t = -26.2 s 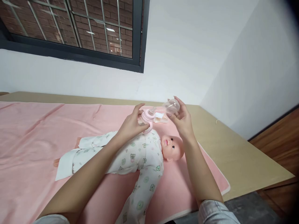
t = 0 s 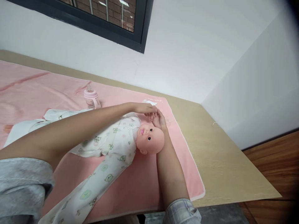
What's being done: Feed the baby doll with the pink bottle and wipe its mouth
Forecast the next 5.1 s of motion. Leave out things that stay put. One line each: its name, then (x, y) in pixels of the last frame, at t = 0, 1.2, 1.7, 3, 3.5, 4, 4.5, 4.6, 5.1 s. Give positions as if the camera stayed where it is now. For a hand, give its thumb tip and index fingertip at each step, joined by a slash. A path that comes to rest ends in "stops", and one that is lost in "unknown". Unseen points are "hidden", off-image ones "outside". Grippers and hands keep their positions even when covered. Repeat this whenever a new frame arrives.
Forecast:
white tissue: (150, 103) (143, 122) (136, 117) (138, 138) (137, 138) (137, 136) (138, 132) (139, 131) (141, 127)
left hand: (159, 113)/(156, 119) (137, 120)/(138, 120) (131, 121)/(133, 118) (137, 132)/(138, 136) (135, 131)/(136, 137) (134, 129)/(135, 135) (136, 125)/(139, 130) (135, 124)/(140, 129) (136, 123)/(143, 129)
right hand: (156, 109)/(153, 107) (141, 116)/(141, 111) (132, 106)/(134, 91) (152, 118)/(154, 115) (153, 117)/(154, 115) stops

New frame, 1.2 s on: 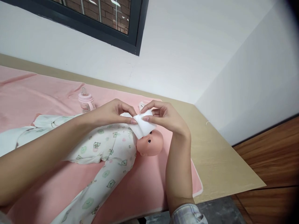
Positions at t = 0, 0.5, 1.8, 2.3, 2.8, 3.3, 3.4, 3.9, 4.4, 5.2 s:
white tissue: (143, 124) (137, 121) (138, 140) (137, 141) (136, 139) (137, 134) (138, 133) (140, 130) stops
left hand: (138, 123)/(139, 123) (133, 124)/(135, 121) (137, 135)/(138, 139) (135, 134)/(136, 140) (134, 132)/(134, 138) (135, 128)/(138, 133) (135, 127)/(140, 132) (135, 126)/(143, 132) (132, 126)/(142, 131) (134, 129)/(144, 135)
right hand: (143, 119)/(142, 115) (134, 110)/(135, 95) (150, 119)/(151, 117) (151, 119)/(152, 117) (151, 119)/(152, 117) stops

